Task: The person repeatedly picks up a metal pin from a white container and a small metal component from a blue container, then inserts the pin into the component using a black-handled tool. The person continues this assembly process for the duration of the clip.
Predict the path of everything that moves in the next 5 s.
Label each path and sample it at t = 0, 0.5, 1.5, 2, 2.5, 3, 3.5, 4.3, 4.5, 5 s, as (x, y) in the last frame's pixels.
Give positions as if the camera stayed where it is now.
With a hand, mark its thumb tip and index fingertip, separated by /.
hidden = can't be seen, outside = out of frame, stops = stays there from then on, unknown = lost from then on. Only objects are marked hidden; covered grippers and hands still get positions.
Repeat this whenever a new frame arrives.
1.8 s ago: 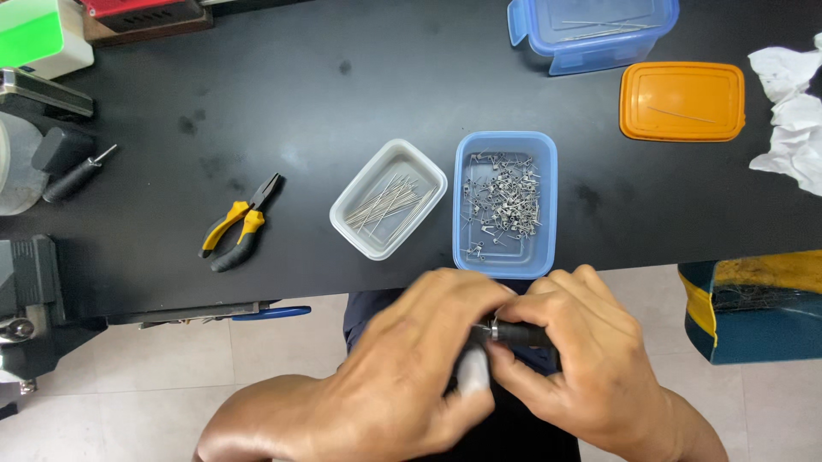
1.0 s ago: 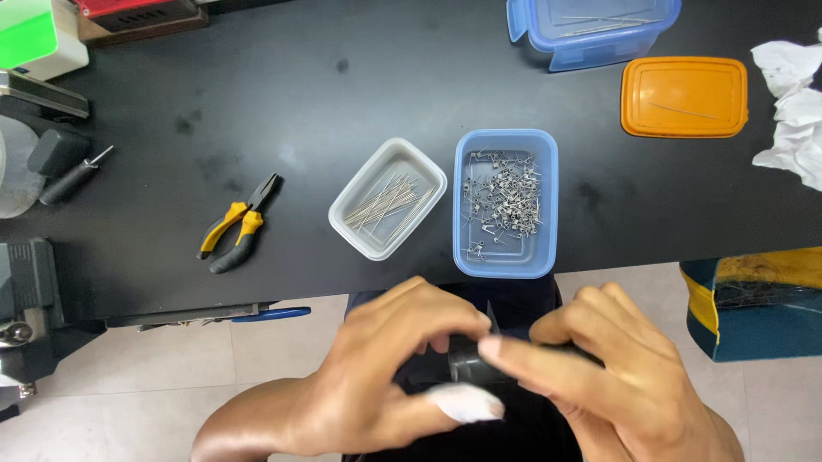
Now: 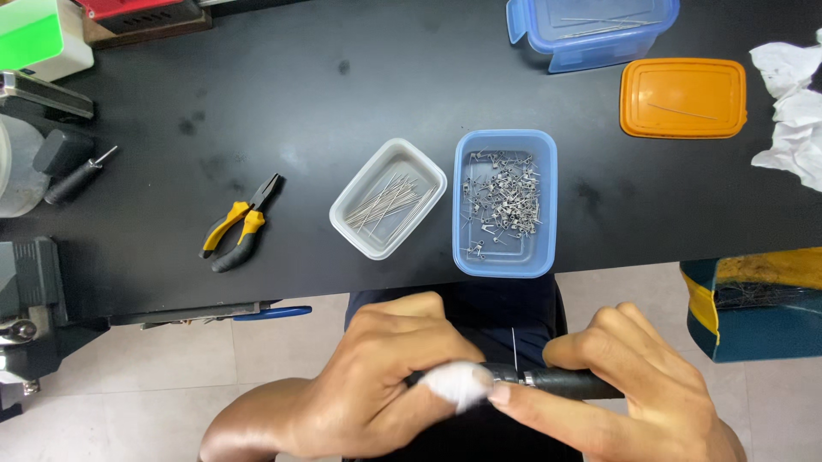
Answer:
black-handled tool with metal tip: (565, 382) (565, 384) (596, 267) (542, 269) (542, 319) (537, 335) (556, 352) (589, 304) (579, 290) (576, 304)
black cylindrical winding tool: (495, 375) (483, 375) (430, 322) (408, 300) (428, 338) (477, 346) (490, 355) (536, 286) (525, 254) (526, 260)
yellow and black pliers: (245, 218) (245, 218) (245, 218) (245, 218) (245, 218) (245, 218) (245, 218) (242, 217) (236, 238) (453, 313)
thin metal pin: hidden hidden hidden (470, 279) (499, 326) hidden hidden (538, 327) (519, 299) (521, 298)
left hand: (477, 397)/(492, 351) (491, 402)/(499, 356) (389, 222)/(385, 190) (454, 277)/(454, 276) (474, 340)/(474, 329) (480, 382)/(512, 295) (473, 370)/(493, 334) (259, 228)/(230, 185) (244, 254)/(252, 209) (464, 320)/(482, 286)
right hand: (526, 457)/(493, 376) (520, 445)/(494, 379) (574, 268)/(583, 252) (519, 279)/(536, 250) (522, 327)/(527, 297) (501, 337)/(533, 313) (522, 353)/(534, 313) (568, 306)/(541, 269) (559, 283)/(541, 245) (553, 291)/(550, 254)

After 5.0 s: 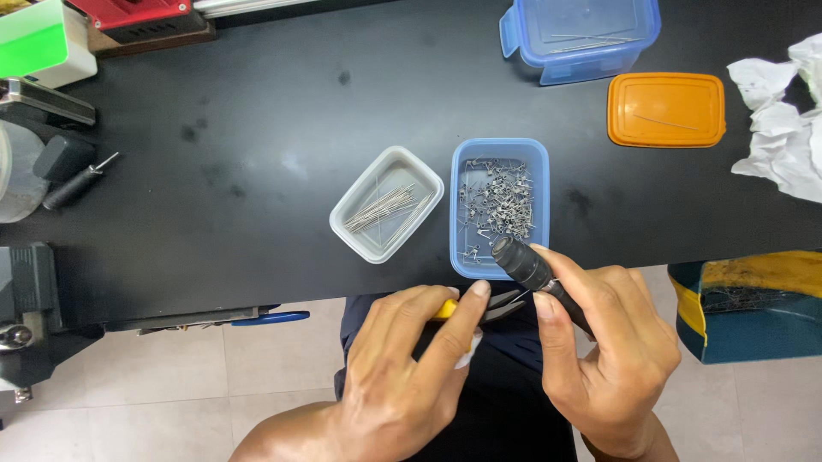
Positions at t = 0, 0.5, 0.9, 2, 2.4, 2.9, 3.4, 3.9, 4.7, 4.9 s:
black-handled tool with metal tip: (569, 304) (580, 325) (593, 369) (633, 351) (643, 379) (637, 370) (536, 338) (541, 359) (513, 359) (537, 373)
black cylindrical winding tool: (520, 262) (531, 277) (541, 331) (586, 293) (598, 327) (592, 317) (473, 342) (486, 366) (475, 355) (478, 376)
yellow and black pliers: (452, 309) (463, 333) (462, 373) (463, 361) (464, 390) (443, 376) (233, 226) stops
thin metal pin: (516, 299) (524, 313) (516, 371) (558, 335) (564, 365) (548, 357) (540, 379) (531, 405) (496, 316) (494, 325)
left hand: (461, 321)/(478, 287) (476, 336)/(487, 298) (478, 384)/(503, 357) (484, 376)/(483, 340) (474, 392)/(489, 375) (444, 392)/(453, 351) (327, 263)/(308, 233) (483, 364)/(491, 334) (462, 366)/(469, 359) (465, 367)/(477, 356)
right hand: (547, 291)/(543, 257) (555, 304)/(555, 267) (568, 354)/(560, 303) (607, 328)/(606, 282) (619, 358)/(624, 309) (611, 348)/(615, 301) (513, 342)/(490, 309) (530, 368)/(510, 306) (518, 372)/(504, 337) (532, 377)/(504, 318)

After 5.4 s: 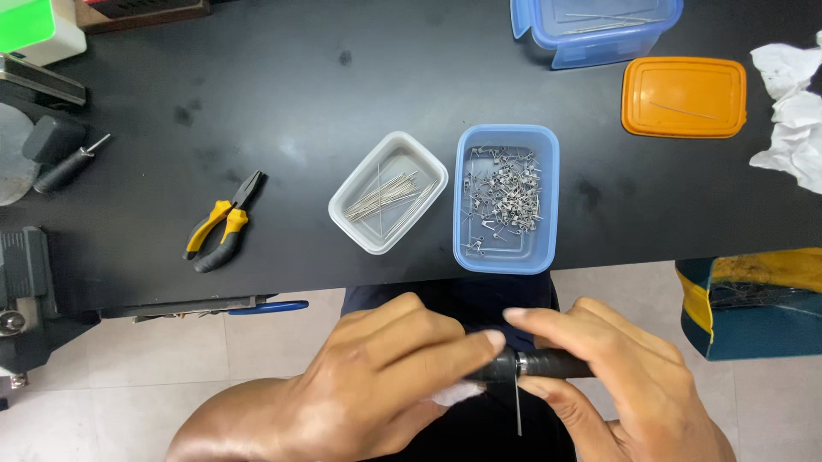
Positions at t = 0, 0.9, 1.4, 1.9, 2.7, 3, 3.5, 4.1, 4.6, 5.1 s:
black-handled tool with metal tip: (551, 364) (537, 365) (556, 374) (590, 269) (550, 251) (527, 293) (542, 324) (558, 341) (553, 362) (555, 365)
black cylindrical winding tool: (488, 367) (470, 367) (480, 379) (429, 316) (373, 247) (415, 311) (442, 337) (503, 335) (473, 358) (485, 360)
thin metal pin: (518, 406) (510, 354) hidden hidden hidden hidden hidden hidden hidden hidden
thin metal pin: hidden hidden hidden hidden hidden (487, 292) (500, 326) (528, 292) (507, 316) (507, 325)
left hand: (469, 384)/(492, 335) (484, 382)/(487, 383) (490, 395)/(505, 354) (387, 217)/(374, 194) (405, 219)/(398, 214) (469, 302)/(466, 298) (486, 336)/(490, 315) (482, 325)/(471, 336) (481, 385)/(489, 343) (479, 382)/(491, 343)
right hand: (534, 374)/(517, 315) (530, 405)/(512, 364) (544, 381)/(527, 352) (564, 270)/(575, 253) (525, 258)/(534, 232) (504, 303)/(518, 273) (504, 329)/(523, 299) (519, 322)/(546, 316) (530, 391)/(494, 353) (537, 396)/(498, 358)

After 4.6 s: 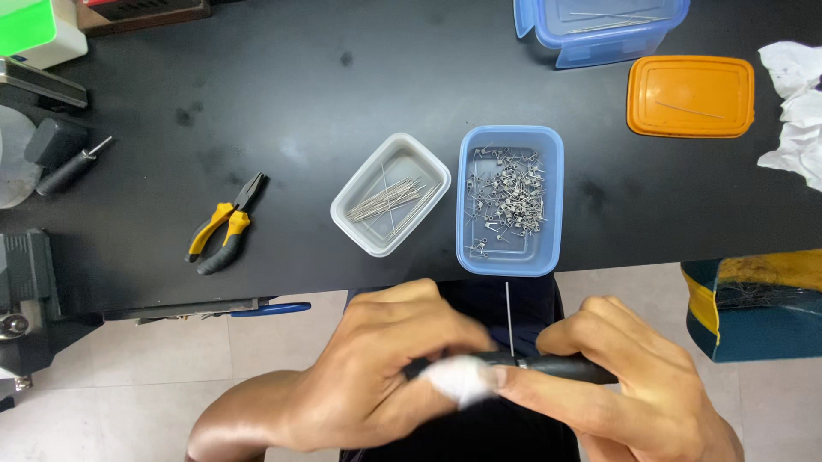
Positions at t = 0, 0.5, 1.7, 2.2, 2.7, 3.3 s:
black-handled tool with metal tip: (556, 367) (558, 370) (576, 385) (624, 266) (563, 263) (540, 324)
black cylindrical winding tool: (475, 363) (487, 366) (498, 387) (397, 240) (383, 258) (429, 350)
left hand: (483, 391)/(491, 348) (482, 388)/(493, 348) (500, 400)/(526, 360) (420, 260)/(422, 226) (411, 226)/(407, 222) (482, 346)/(479, 341)
right hand: (533, 396)/(497, 357) (540, 402)/(501, 362) (557, 398)/(552, 356) (591, 275)/(601, 257) (538, 266)/(548, 245) (527, 336)/(526, 302)

